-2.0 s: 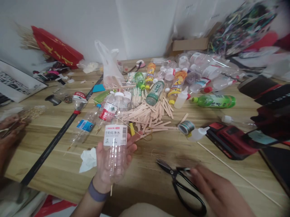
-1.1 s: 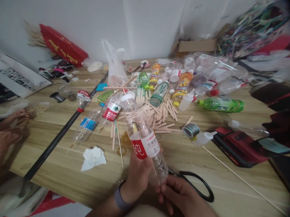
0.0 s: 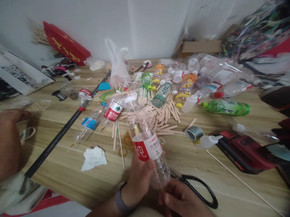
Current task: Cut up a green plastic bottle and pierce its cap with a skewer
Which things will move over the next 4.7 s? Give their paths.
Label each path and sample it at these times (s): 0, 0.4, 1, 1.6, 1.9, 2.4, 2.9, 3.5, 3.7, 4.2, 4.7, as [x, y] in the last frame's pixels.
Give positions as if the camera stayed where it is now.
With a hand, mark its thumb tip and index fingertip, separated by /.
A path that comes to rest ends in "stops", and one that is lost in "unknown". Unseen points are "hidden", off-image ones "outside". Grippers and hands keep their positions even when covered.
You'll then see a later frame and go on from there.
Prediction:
clear bottle with red and white label and skewer: [147, 145] [148, 146] [147, 145] [147, 144] [148, 145] [148, 146] [150, 148] [149, 148] [152, 143] [154, 149] [157, 158]
white plastic pull ring on a string: hidden hidden hidden hidden hidden hidden hidden hidden hidden [183, 146] [187, 158]
left hand: [149, 159]/[152, 146] [150, 160]/[152, 146] [148, 158]/[153, 146] [148, 157]/[152, 145] [150, 159]/[153, 146] [150, 161]/[155, 147] [154, 163]/[158, 144] [152, 161]/[159, 149] [156, 153]/[159, 147] [158, 160]/[159, 152] [163, 174]/[161, 157]
right hand: [162, 195]/[160, 197] [162, 198]/[162, 198] [162, 192]/[159, 204] [163, 194]/[158, 201] [162, 196]/[163, 200] [162, 196]/[163, 206] [162, 191]/[159, 203] [161, 202]/[162, 205] [164, 197]/[159, 185] [188, 144]/[182, 150] [192, 156]/[181, 166]

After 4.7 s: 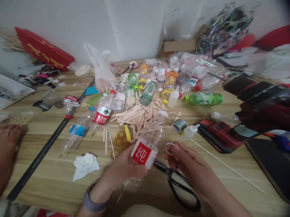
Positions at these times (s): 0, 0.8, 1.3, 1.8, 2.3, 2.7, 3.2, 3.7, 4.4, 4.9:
clear bottle with red and white label and skewer: [144, 153] [128, 149] [126, 149] [132, 153] [140, 158] [132, 154] [121, 147] [129, 149] [133, 152] [122, 145]
white plastic pull ring on a string: [170, 149] [208, 164] [214, 166] [193, 162] [189, 162] [192, 162] [220, 163] [189, 161] [176, 159] [219, 159]
left hand: [149, 167]/[149, 153] [129, 160]/[130, 155] [128, 159]/[130, 152] [134, 165]/[136, 153] [143, 174]/[146, 159] [133, 166]/[136, 157] [122, 154]/[123, 154] [131, 157]/[132, 154] [132, 159]/[135, 156] [122, 152]/[126, 152]
right hand: [172, 146]/[167, 157] [209, 157]/[208, 171] [212, 161]/[211, 177] [191, 158]/[192, 173] [189, 156]/[187, 173] [191, 156]/[191, 175] [223, 158]/[220, 171] [188, 153]/[188, 171] [175, 152]/[176, 171] [219, 152]/[217, 166]

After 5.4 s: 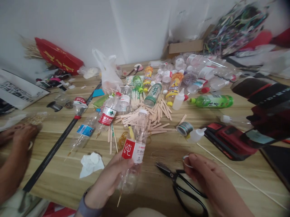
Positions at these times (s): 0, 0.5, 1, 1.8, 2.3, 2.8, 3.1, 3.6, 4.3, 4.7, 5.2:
clear bottle with red and white label and skewer: [134, 151] [140, 155] [127, 147] [134, 149] [137, 151] [141, 154] [137, 151] [128, 147] [139, 151] [137, 150] [124, 145]
white plastic pull ring on a string: [188, 162] [178, 160] [214, 163] [190, 159] [186, 159] [197, 160] [193, 158] [216, 163] [189, 158] [195, 159] [246, 165]
left hand: [134, 159]/[137, 155] [140, 164]/[143, 158] [128, 154]/[131, 153] [135, 157]/[138, 154] [138, 159]/[141, 156] [143, 164]/[144, 159] [140, 160]/[141, 155] [128, 154]/[130, 153] [141, 160]/[143, 154] [138, 156]/[140, 152] [124, 151]/[127, 152]
right hand: [188, 153]/[187, 172] [177, 153]/[178, 173] [211, 157]/[214, 173] [185, 153]/[191, 169] [181, 153]/[187, 168] [192, 154]/[198, 172] [186, 151]/[195, 170] [216, 156]/[219, 173] [191, 149]/[191, 169] [196, 151]/[198, 171] [246, 153]/[247, 171]

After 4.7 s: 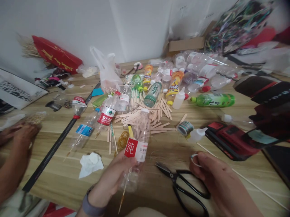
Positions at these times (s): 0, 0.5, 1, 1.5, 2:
clear bottle with red and white label and skewer: [136, 150] [123, 146] [131, 150] [135, 147] [132, 134]
white plastic pull ring on a string: [196, 160] [249, 166] [220, 162] [168, 168] [156, 171]
left hand: [138, 157]/[140, 152] [123, 152]/[126, 153] [132, 157]/[134, 155] [135, 152]/[139, 152] [136, 142]/[141, 138]
right hand: [197, 152]/[199, 172] [249, 154]/[250, 172] [219, 154]/[222, 171] [168, 163]/[168, 182] [156, 171]/[155, 181]

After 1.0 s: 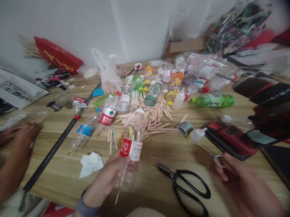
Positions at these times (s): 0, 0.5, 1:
clear bottle with red and white label and skewer: [131, 149] [135, 146] [132, 134]
white plastic pull ring on a string: [219, 161] [168, 167] [156, 170]
left hand: [133, 156]/[134, 155] [135, 152]/[139, 151] [136, 142]/[141, 138]
right hand: [218, 154]/[221, 171] [168, 162]/[168, 181] [156, 171]/[154, 181]

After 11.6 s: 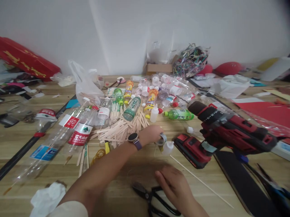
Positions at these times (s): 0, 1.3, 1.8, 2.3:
green plastic bottle with yellow cap: [179, 114] [182, 114] [182, 112] [172, 95]

